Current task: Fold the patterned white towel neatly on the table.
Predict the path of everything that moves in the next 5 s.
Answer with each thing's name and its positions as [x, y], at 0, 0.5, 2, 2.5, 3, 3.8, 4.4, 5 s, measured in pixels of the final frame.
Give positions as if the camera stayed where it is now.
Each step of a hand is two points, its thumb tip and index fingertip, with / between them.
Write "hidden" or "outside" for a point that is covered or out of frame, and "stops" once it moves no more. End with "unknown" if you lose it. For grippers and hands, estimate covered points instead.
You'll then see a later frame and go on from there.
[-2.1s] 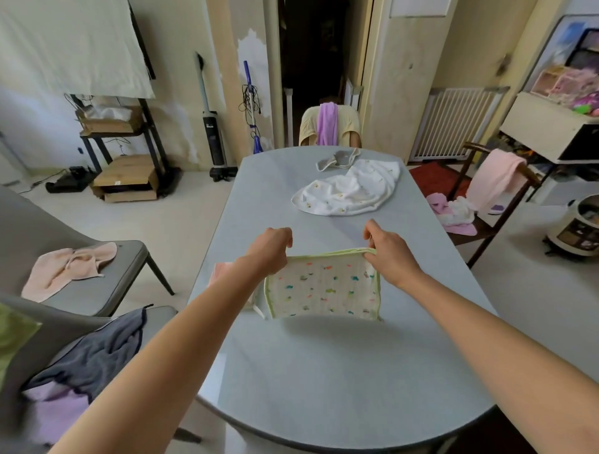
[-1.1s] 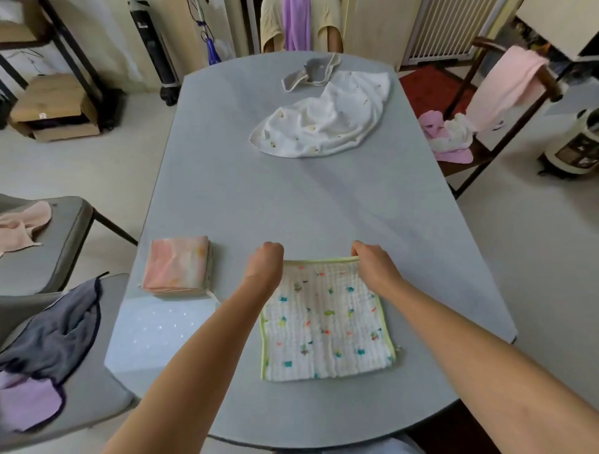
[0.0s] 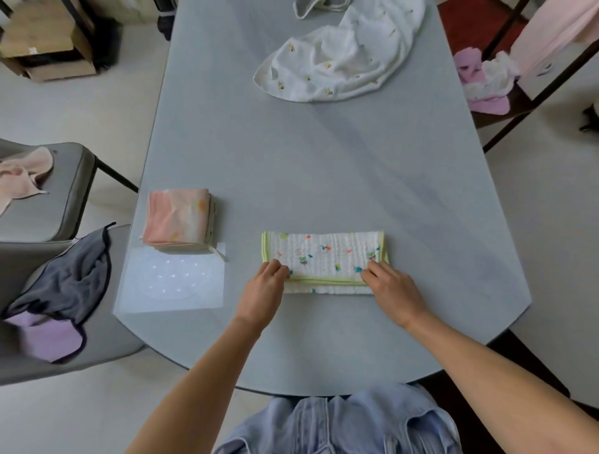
patterned white towel with green trim: [324, 261] [325, 267] [338, 272] [337, 266] [328, 264] [319, 265] [321, 269] [347, 268]
left hand: [276, 286]/[282, 281] [282, 307]/[286, 300] [338, 263]/[334, 237] [269, 246]/[283, 235] [273, 237]/[281, 233] [269, 231]/[267, 244] [265, 241]/[260, 249] [359, 271]/[342, 244]
right hand: [375, 283]/[365, 279] [378, 292]/[369, 293] [384, 246]/[374, 233] [322, 262]/[328, 237] [313, 267]/[324, 242] [305, 257]/[312, 235] [342, 261]/[352, 239] [347, 246]/[345, 252]

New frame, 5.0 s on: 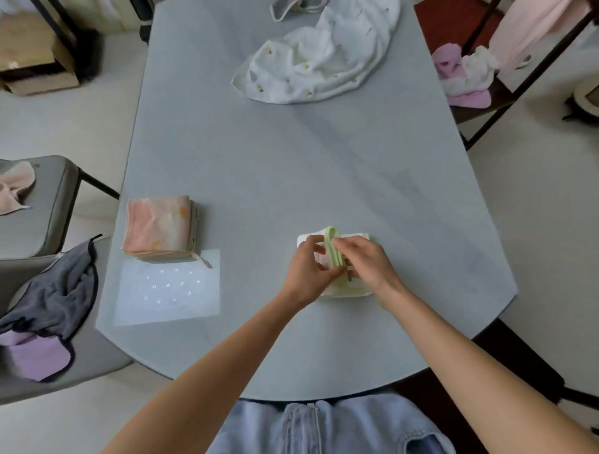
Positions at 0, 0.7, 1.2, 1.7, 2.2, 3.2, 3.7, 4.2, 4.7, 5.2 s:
patterned white towel with green trim: [334, 262] [355, 263] [350, 260] [338, 192] [324, 182] [293, 207] [210, 250] [108, 292] [123, 306] [133, 301]
left hand: [347, 265]/[330, 238] [338, 245]/[333, 226] [328, 256]/[325, 244] [316, 171]/[297, 184] [304, 168]/[317, 172] [275, 180]/[285, 195] [191, 227]/[204, 235] [123, 265]/[125, 274] [137, 284]/[135, 292] [157, 307]/[156, 275]
right hand: [334, 240]/[332, 247] [372, 247]/[386, 244] [342, 246]/[349, 242] [352, 152]/[375, 159] [348, 167]/[339, 174] [326, 219]/[302, 193] [238, 207]/[252, 218] [173, 254]/[192, 262] [183, 270]/[203, 269] [180, 299]/[194, 268]

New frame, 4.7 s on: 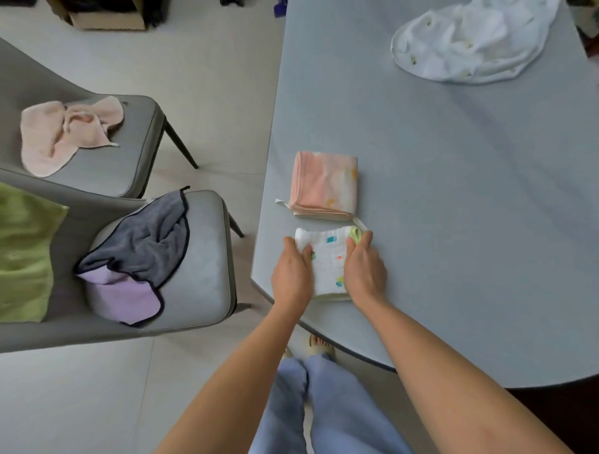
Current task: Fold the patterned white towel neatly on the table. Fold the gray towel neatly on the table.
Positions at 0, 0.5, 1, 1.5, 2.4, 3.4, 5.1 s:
gray and lilac towel with black trim: [139, 255] [139, 255] [139, 255] [139, 255] [149, 252] [127, 174] [515, 294]
left hand: [306, 243]/[299, 251] [326, 270]/[319, 237] [297, 238]/[297, 231] [117, 283]/[123, 292] [113, 247]/[91, 237] [95, 126]/[89, 135] [496, 215]/[486, 221]
right hand: [354, 236]/[365, 239] [343, 265]/[353, 236] [335, 250]/[332, 244] [187, 242]/[191, 240] [137, 230]/[126, 208] [125, 130]/[116, 128] outside

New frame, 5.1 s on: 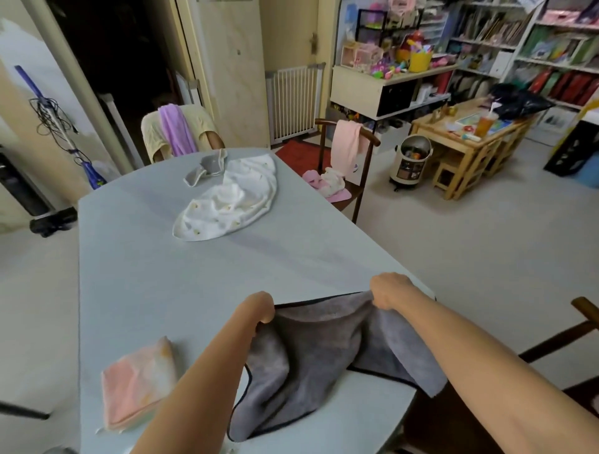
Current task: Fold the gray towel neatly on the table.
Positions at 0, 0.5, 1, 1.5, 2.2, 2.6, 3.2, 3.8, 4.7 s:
gray and lilac towel with black trim: [323, 354] [308, 217] [315, 292] [309, 297] [333, 287] [319, 289] [276, 304] [268, 311] [278, 232]
left hand: [260, 316]/[260, 323] [251, 236]/[253, 221] [285, 333]/[280, 326] [355, 299]/[346, 298] [386, 282]/[390, 274] [336, 278]/[335, 282] [234, 345]/[229, 346] [229, 357]/[223, 359] [216, 213]/[222, 214]
right hand: [381, 293]/[378, 287] [370, 240]/[367, 225] [368, 314]/[375, 316] [380, 287]/[377, 279] [387, 251]/[397, 255] [340, 245]/[339, 250] [236, 297]/[233, 304] [223, 298]/[225, 304] [314, 196]/[303, 199]

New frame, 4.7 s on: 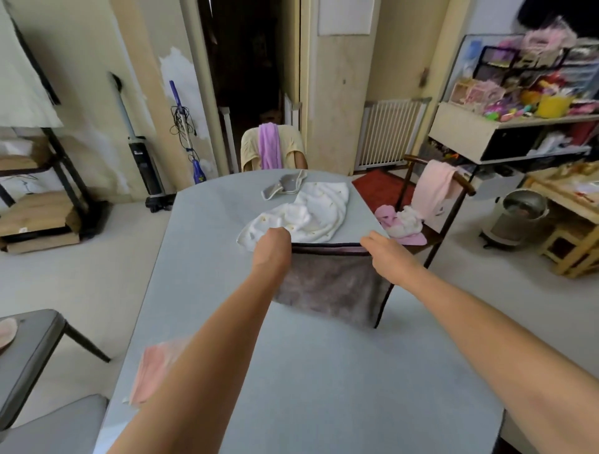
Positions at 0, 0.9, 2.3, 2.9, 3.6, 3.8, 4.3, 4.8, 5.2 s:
gray and lilac towel with black trim: [329, 283] [362, 323] [340, 376] [345, 385] [347, 368] [351, 382] [355, 389] [339, 397] [351, 411]
left hand: [273, 246]/[279, 246] [318, 306]/[305, 297] [348, 420]/[330, 384] [330, 445]/[342, 403] [301, 402]/[307, 408] [311, 425]/[322, 411] [302, 438]/outside [287, 429]/[272, 423] [290, 439]/[285, 419]
right hand: [382, 252]/[369, 252] [412, 300]/[412, 302] [385, 437]/[382, 391] [414, 407]/[412, 379] [413, 406]/[420, 406] [419, 438]/[417, 434] [362, 429]/[360, 391] outside/[361, 402] [375, 449]/[357, 410]

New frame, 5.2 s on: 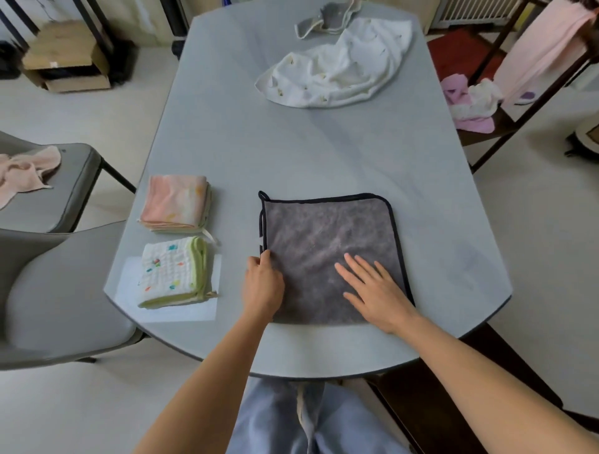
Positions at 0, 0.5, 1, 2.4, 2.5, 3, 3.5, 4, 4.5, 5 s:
gray and lilac towel with black trim: [332, 258] [322, 250] [313, 244] [324, 255] [325, 255] [323, 276] [320, 249] [318, 250] [322, 175] [320, 222]
left hand: [271, 269]/[269, 255] [252, 256]/[245, 228] [278, 219]/[257, 203] [290, 303]/[299, 291] [289, 303]/[298, 290] [281, 302]/[283, 287] [271, 220]/[269, 216] [294, 229]/[291, 208] [278, 185]/[285, 176] [289, 228]/[291, 226]
right hand: [345, 289]/[338, 259] [302, 247]/[302, 220] [331, 200]/[344, 183] [371, 291]/[340, 278] [358, 305]/[330, 263] [360, 314]/[362, 307] [366, 222]/[358, 224] [342, 232]/[341, 220] [365, 202]/[361, 183] [346, 229]/[348, 225]

